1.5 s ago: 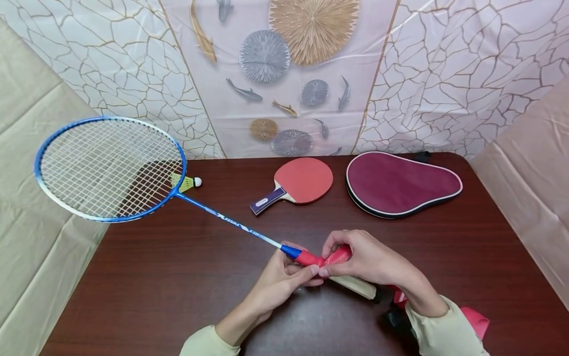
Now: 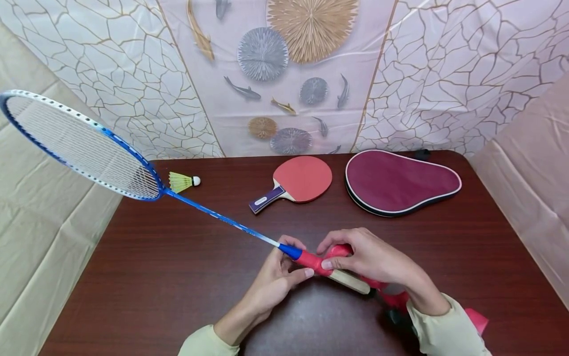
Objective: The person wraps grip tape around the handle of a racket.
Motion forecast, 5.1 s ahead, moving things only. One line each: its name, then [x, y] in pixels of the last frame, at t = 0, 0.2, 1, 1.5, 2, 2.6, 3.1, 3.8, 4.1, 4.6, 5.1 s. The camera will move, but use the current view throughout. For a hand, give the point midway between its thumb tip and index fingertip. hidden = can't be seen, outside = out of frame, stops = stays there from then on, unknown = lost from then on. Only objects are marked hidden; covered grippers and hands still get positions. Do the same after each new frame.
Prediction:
blue and white badminton racket: [204, 210] [206, 198] [203, 201] [198, 206] [196, 204] [220, 178] [226, 183] [206, 188] [200, 190] [198, 192] [201, 184]
left hand: [315, 259] [315, 259] [314, 257] [312, 256] [314, 256] [314, 248] [316, 254] [312, 253] [309, 252] [310, 252] [309, 245]

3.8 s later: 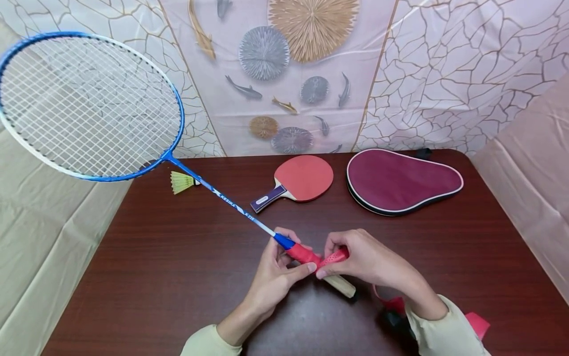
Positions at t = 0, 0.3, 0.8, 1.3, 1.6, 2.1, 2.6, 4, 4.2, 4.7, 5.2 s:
left hand: [314, 252] [311, 250] [312, 251] [311, 244] [310, 245] [309, 236] [312, 242] [314, 251] [314, 251] [311, 244] [315, 255]
right hand: [328, 267] [332, 260] [331, 260] [328, 259] [325, 258] [323, 256] [323, 261] [331, 262] [330, 267] [324, 267] [325, 271]

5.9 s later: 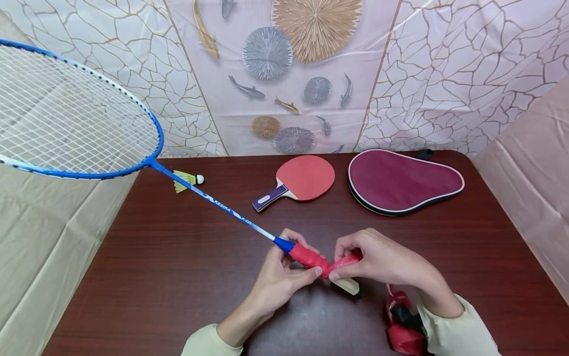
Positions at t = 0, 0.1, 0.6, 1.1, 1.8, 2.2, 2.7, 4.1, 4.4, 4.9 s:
blue and white badminton racket: [197, 191] [196, 190] [193, 194] [205, 181] [201, 177] [191, 178] [191, 178] [193, 180] [188, 184] [194, 187]
red grip tape: [338, 264] [340, 263] [344, 259] [343, 260] [339, 259] [342, 256] [346, 253] [343, 255] [345, 252] [342, 258]
left hand: [319, 256] [319, 256] [321, 258] [318, 251] [319, 244] [317, 241] [316, 244] [320, 251] [316, 248] [322, 251]

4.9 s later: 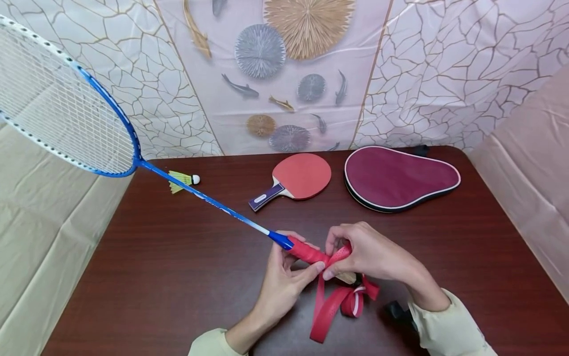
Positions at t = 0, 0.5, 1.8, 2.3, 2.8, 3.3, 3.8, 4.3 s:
blue and white badminton racket: [188, 188] [174, 191] [186, 189] [183, 185] [172, 187] [169, 188] [177, 185] [189, 159]

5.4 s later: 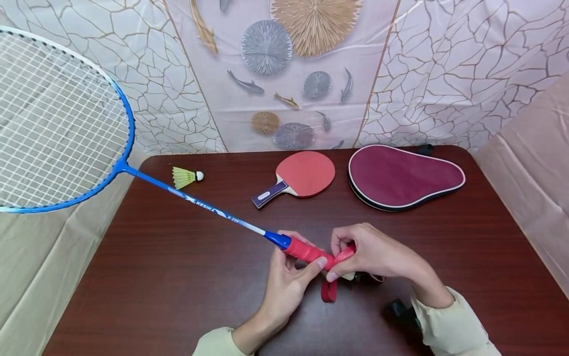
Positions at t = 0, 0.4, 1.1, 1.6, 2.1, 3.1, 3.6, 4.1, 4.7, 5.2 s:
blue and white badminton racket: [175, 191] [186, 183] [185, 181] [181, 183] [186, 167] [179, 190] [182, 194] [192, 191] [187, 186] [180, 187]
red grip tape: [340, 257] [345, 256] [346, 258] [349, 250] [345, 251] [342, 248] [344, 245] [344, 251] stops
left hand: [321, 248] [319, 248] [320, 248] [318, 247] [314, 241] [313, 238] [312, 239] [315, 242] stops
right hand: [339, 265] [342, 265] [344, 267] [342, 260] [337, 260] [338, 256] [338, 253] [338, 260] [347, 264] [341, 264]

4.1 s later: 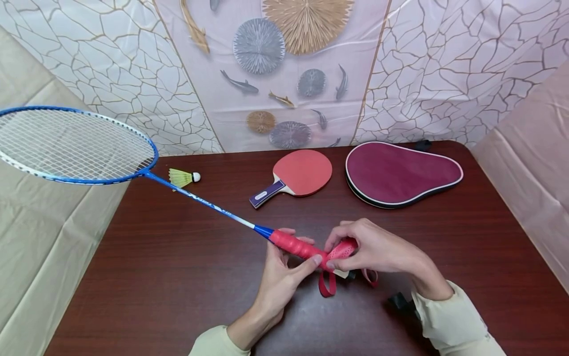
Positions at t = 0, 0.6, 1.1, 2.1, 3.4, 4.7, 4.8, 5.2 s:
blue and white badminton racket: [186, 193] [181, 188] [174, 189] [182, 197] [178, 195] [171, 196] [171, 193] [178, 191]
left hand: [311, 242] [313, 243] [314, 242] [312, 246] [313, 246] [314, 249] [314, 249] [318, 252]
right hand: [334, 259] [343, 263] [337, 263] [339, 263] [338, 263] [341, 257] [339, 259] [342, 269]

